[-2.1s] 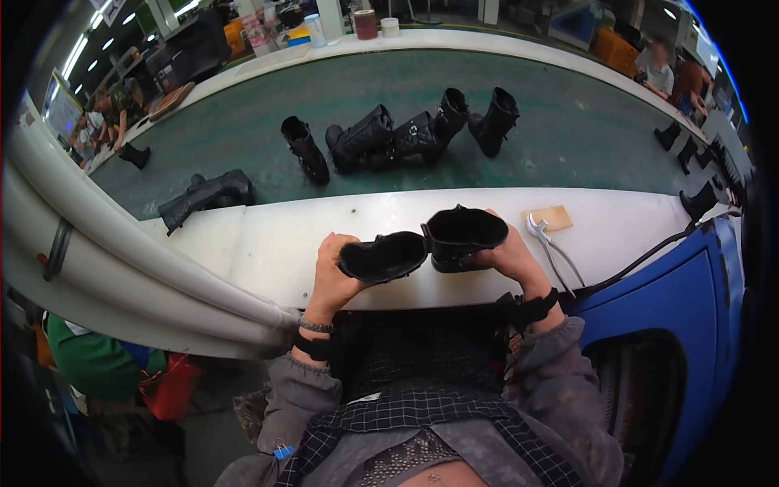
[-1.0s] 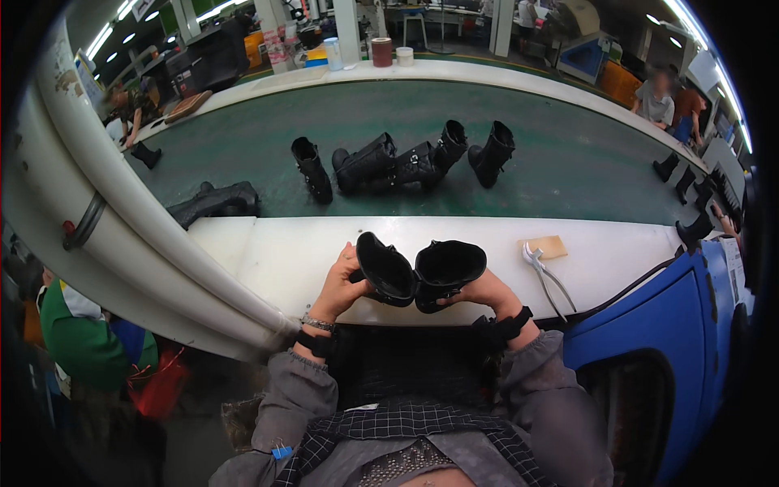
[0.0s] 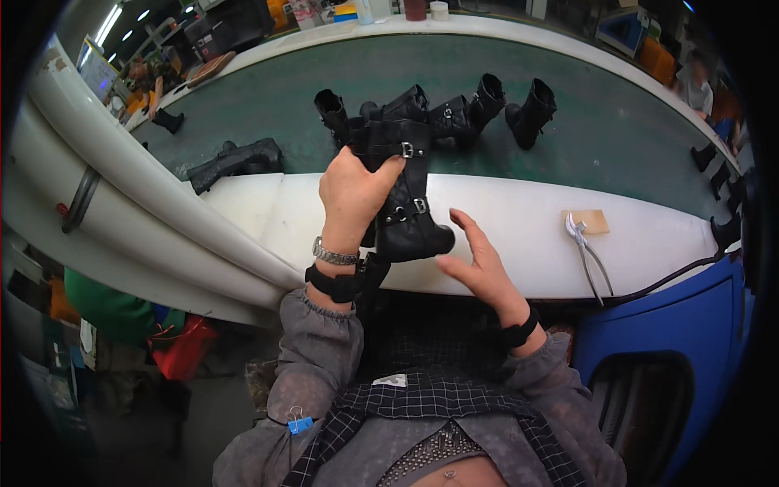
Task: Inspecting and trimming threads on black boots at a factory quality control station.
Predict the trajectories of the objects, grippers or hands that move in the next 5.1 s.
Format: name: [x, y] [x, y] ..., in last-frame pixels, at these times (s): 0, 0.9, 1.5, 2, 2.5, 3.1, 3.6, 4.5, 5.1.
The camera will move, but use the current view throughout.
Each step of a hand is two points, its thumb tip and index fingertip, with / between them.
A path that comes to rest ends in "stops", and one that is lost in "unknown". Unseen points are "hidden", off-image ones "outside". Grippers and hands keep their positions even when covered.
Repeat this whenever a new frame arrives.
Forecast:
black buckled boot: [369, 183] [425, 191] [296, 66] [271, 122] [258, 143] stops
black buckled boot: [405, 189] [451, 170] [303, 38] [298, 139] stops
black buckled boot: [333, 117] [333, 117] [333, 117] [333, 117] [363, 104] [368, 118] [430, 111] [428, 229] [437, 256]
black buckled boot: [399, 107] [399, 107] [399, 107] [399, 107] [399, 107] [409, 118] [438, 179] [529, 238] [536, 251]
left hand: [401, 161]/[374, 158] [459, 146]/[416, 132] [278, 36]/[237, 46] [291, 128]/[266, 133] [361, 122]/[357, 98] [400, 134]/[403, 117] [426, 116]/[412, 114] [451, 259]/[431, 239] [444, 278]/[446, 261]
right hand: [439, 258]/[456, 214] [445, 243]/[451, 204] [464, 246]/[468, 232] [465, 255]/[469, 245] [466, 250]/[468, 243] [460, 250]/[463, 244] [470, 247]/[501, 207] [500, 260]/[513, 237] [524, 261]/[521, 246]

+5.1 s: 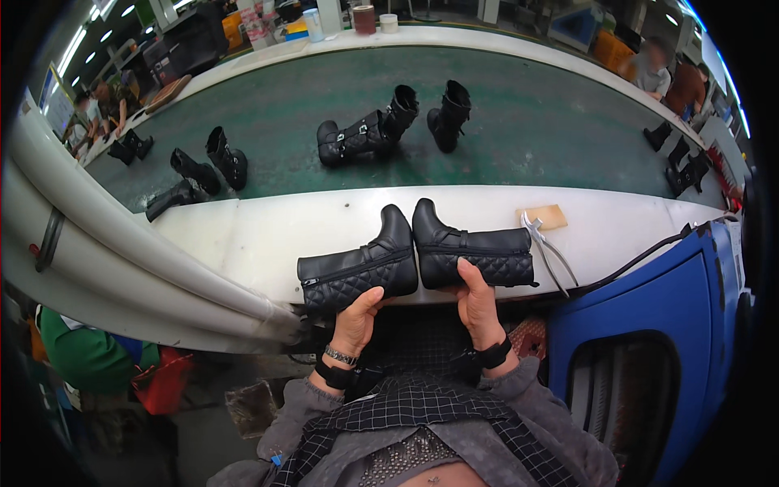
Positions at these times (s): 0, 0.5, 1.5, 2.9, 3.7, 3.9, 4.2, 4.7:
black buckled boot: [363, 268] [365, 265] [371, 265] [305, 217] stops
black buckled boot: [469, 252] [469, 250] [470, 253] [527, 234] [533, 224] [532, 219] [540, 233] [551, 234]
black buckled boot: [354, 139] [354, 139] [354, 139] [347, 143] [357, 188] [378, 226] [399, 245] [352, 238]
left hand: [377, 290]/[378, 272] [376, 290]/[381, 272] [377, 293]/[387, 276] [360, 162]/[334, 131] [345, 194]/[369, 179] [365, 235]/[390, 216] [380, 256]/[409, 237] [369, 249]/[359, 234]
right hand: [461, 263]/[457, 248] [463, 265]/[459, 249] [467, 269]/[458, 252] [501, 257]/[514, 244] [503, 251]/[528, 233] [502, 245]/[528, 227] [517, 246]/[523, 230] [517, 253]/[530, 235]

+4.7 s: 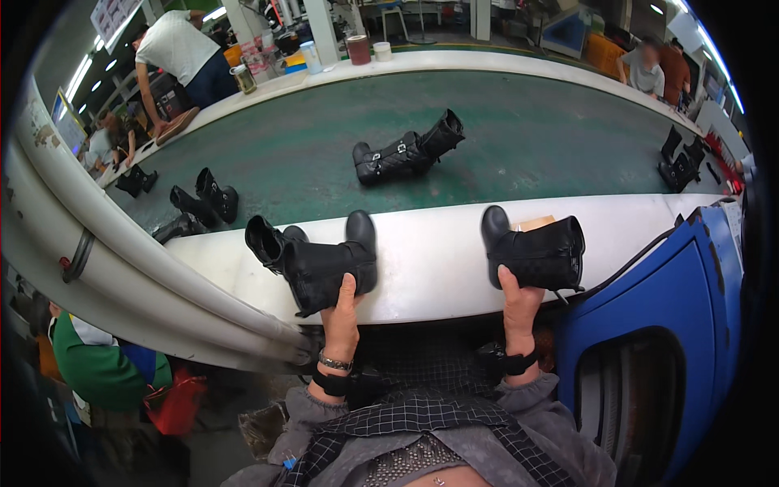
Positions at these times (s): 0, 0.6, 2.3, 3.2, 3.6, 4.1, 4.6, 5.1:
black buckled boot: [532, 251] [514, 251] [525, 243] [495, 280] stops
black buckled boot: [332, 267] [324, 233] stops
black buckled boot: [389, 161] [389, 161] [397, 261] [400, 285] stops
left hand: [348, 277]/[340, 262] [433, 189]/[412, 154] [358, 278]/[396, 256] [375, 301]/[408, 284] [377, 302]/[407, 284] [375, 303]/[403, 284] [374, 306]/[400, 285] unknown
right hand: [501, 274]/[514, 253] [495, 273]/[522, 255] [502, 268]/[524, 250] [482, 289]/[480, 275] [482, 292]/[483, 276] [484, 293]/[482, 276] [479, 295]/[481, 276] [476, 297]/[478, 277]

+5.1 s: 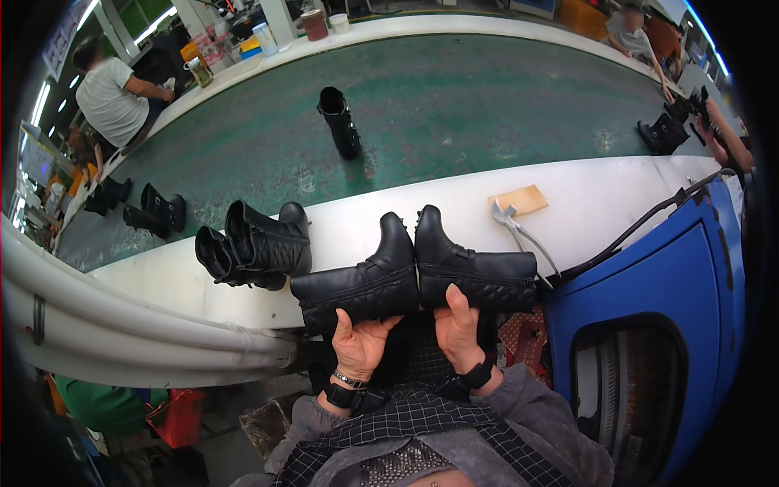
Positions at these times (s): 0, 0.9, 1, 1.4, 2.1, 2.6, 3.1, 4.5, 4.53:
black buckled boot: [470, 268] [464, 289] [447, 301] [433, 299] [431, 306] [432, 248] [456, 224] [475, 221] [473, 221]
black buckled boot: [361, 286] [356, 292] [369, 294] [381, 297] [385, 303] [374, 243] [375, 242] [378, 230] [379, 230]
right hand: [449, 289]/[451, 264] [422, 309]/[434, 276] [415, 313]/[433, 281] [417, 309]/[444, 293] [425, 313]/[446, 298] [448, 269]/[436, 208] [448, 249]/[448, 206] [477, 235]/[471, 213] [476, 236]/[471, 214]

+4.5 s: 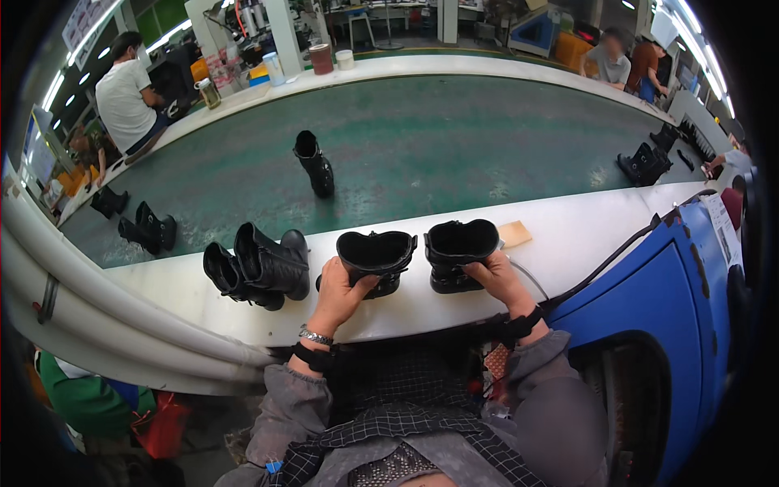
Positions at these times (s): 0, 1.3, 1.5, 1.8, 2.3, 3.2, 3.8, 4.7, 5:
black buckled boot: [460, 253] [443, 253] [443, 246] [435, 232] [434, 227] [425, 282] [436, 283] [406, 195] [406, 198]
black buckled boot: [374, 259] [376, 257] [375, 250] [372, 237] [370, 231] [375, 281] [377, 280] [372, 197] [370, 199]
left hand: [377, 276]/[370, 263] [378, 274]/[377, 262] [378, 267]/[378, 256] [373, 241]/[376, 231] [372, 232]/[375, 227] [383, 272]/[379, 246] [392, 324]/[381, 281] [387, 193]/[384, 206] [387, 199]/[383, 209]
right hand: [463, 267]/[459, 247] [448, 267]/[445, 249] [448, 260]/[444, 240] [438, 237]/[434, 222] [435, 228]/[431, 219] [418, 252]/[413, 251] [415, 326]/[438, 272] [394, 186]/[401, 198] [393, 192]/[401, 199]

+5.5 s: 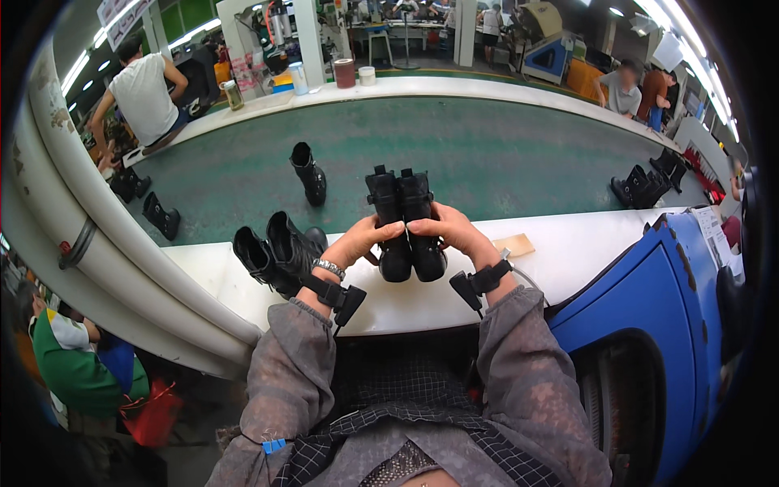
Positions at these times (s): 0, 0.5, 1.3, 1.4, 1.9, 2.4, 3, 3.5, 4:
black buckled boot: [421, 226] [415, 235] [414, 207] [421, 217] [452, 255] [428, 218] [428, 161] [401, 159] [401, 159]
black buckled boot: [388, 225] [381, 233] [382, 207] [388, 215] [395, 262] [362, 233] [381, 176] [319, 176] [319, 176]
black buckled boot: [309, 174] [309, 174] [309, 174] [309, 174] [309, 174] [309, 174] [309, 174] [309, 174] [341, 177]
left hand: [400, 223]/[397, 223] [388, 222]/[393, 230] [369, 194]/[395, 200] [372, 201]/[399, 205] [396, 284]/[387, 262] [360, 296]/[353, 286] [364, 294]/[362, 293] stops
right hand: [411, 225]/[414, 216] [420, 216]/[402, 223] [420, 195]/[403, 205] [427, 203]/[410, 213] [438, 300]/[466, 264] [408, 219]/[424, 191] [421, 174]/[444, 147] [294, 194]/[290, 160] [353, 169]/[364, 164]

